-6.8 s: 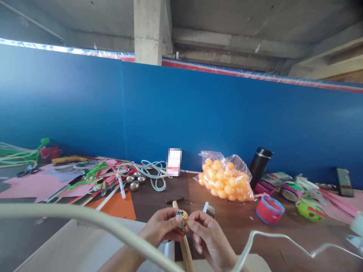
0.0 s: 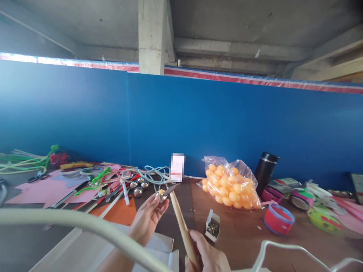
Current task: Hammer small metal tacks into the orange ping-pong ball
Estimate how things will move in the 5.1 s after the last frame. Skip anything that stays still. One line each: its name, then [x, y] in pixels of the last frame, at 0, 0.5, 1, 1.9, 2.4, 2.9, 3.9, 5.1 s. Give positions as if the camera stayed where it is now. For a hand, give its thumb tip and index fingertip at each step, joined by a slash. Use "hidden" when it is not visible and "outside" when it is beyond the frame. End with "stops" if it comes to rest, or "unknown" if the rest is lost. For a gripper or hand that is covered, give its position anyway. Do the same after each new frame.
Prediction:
orange ping-pong ball studded with metal tacks: [162, 196] [161, 196] [160, 197] [161, 197] [167, 199] [171, 203] [174, 207] [175, 209]
hammer with wooden handle: hidden hidden [181, 224] [189, 224] [188, 234] [186, 244] stops
left hand: [160, 198]/[161, 194] [159, 198]/[160, 195] [159, 199]/[160, 197] [159, 198]/[160, 196] [164, 201]/[166, 190] [168, 205]/[170, 196] [172, 208]/[174, 201] [175, 209]/[176, 204]

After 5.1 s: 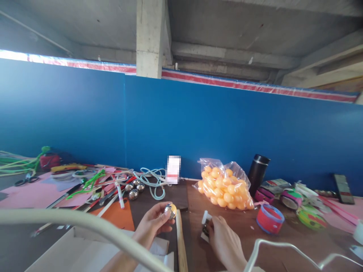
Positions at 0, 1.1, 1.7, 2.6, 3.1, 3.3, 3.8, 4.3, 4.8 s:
orange ping-pong ball studded with metal tacks: [171, 211] [172, 212] [172, 211] [181, 224] [181, 226] stops
small metal tack: hidden hidden [206, 218] [184, 227] stops
left hand: [170, 211]/[172, 205] [172, 211]/[173, 206] [169, 211]/[173, 210] [180, 218]/[184, 220] [181, 219]/[184, 222] [181, 219]/[184, 223] [181, 219]/[183, 224] stops
right hand: [213, 225]/[211, 229] [209, 216]/[210, 228] [205, 216]/[207, 221] [188, 226]/[187, 227] [189, 227]/[190, 231] [189, 226]/[190, 231] [189, 225]/[190, 230] [191, 226]/[192, 232] [190, 227]/[192, 233]

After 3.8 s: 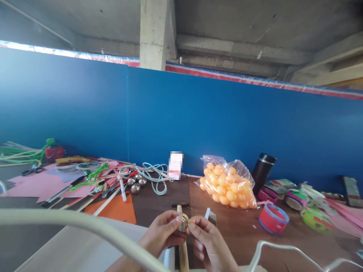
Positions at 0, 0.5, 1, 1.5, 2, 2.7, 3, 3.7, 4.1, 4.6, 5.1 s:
orange ping-pong ball studded with metal tacks: [183, 222] [184, 223] [183, 224] [183, 223] [182, 223] [183, 225] [183, 224] [184, 224] [184, 224] [183, 221] [166, 201]
hammer with wooden handle: [183, 246] [183, 246] [183, 246] [183, 246] [183, 246] [183, 246] [183, 246] [183, 246] [183, 246] [183, 246] [182, 236]
left hand: [183, 216]/[184, 220] [183, 217]/[185, 222] [182, 216]/[184, 222] [182, 216]/[184, 222] [183, 217]/[184, 222] [184, 220]/[185, 223] [184, 220]/[185, 223] [186, 221]/[186, 223] [186, 222]/[187, 225] [181, 216]/[185, 218] [165, 200]/[166, 198]
right hand: [191, 222]/[192, 227] [193, 223]/[194, 229] [192, 223]/[194, 230] [191, 223]/[193, 229] [191, 224]/[192, 229] [189, 225]/[194, 234] [188, 226]/[192, 234] [191, 225]/[195, 233] [190, 226]/[194, 232] [191, 221]/[193, 227] [184, 265]/[188, 252]

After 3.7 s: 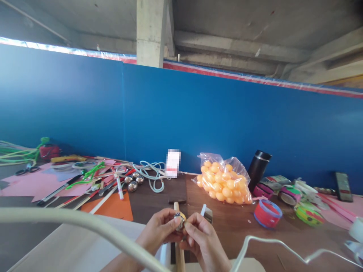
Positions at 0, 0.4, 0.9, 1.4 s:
orange ping-pong ball studded with metal tacks: [180, 220] [180, 220] [179, 217] [163, 198]
hammer with wooden handle: [179, 244] [179, 244] [179, 244] [177, 231]
left hand: [182, 217]/[182, 219] [182, 218]/[183, 220] [177, 212]/[181, 214] [162, 197]/[163, 195]
right hand: [186, 220]/[190, 228] [185, 222]/[190, 227] [187, 217]/[189, 223] [180, 260]/[184, 247]

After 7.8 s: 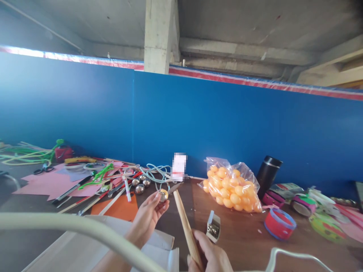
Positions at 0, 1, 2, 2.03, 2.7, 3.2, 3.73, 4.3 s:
orange ping-pong ball studded with metal tacks: [163, 195] [173, 201] [179, 211] [179, 211] [181, 215] [182, 213] [187, 221] [190, 225]
small metal tack: hidden hidden hidden hidden hidden hidden [207, 217] [198, 226]
left hand: [161, 196]/[162, 193] [168, 201]/[173, 192] [181, 218]/[182, 203] [181, 218]/[182, 203] [183, 222]/[185, 206] [183, 221]/[183, 204] [188, 230]/[188, 211] [188, 237]/[191, 217]

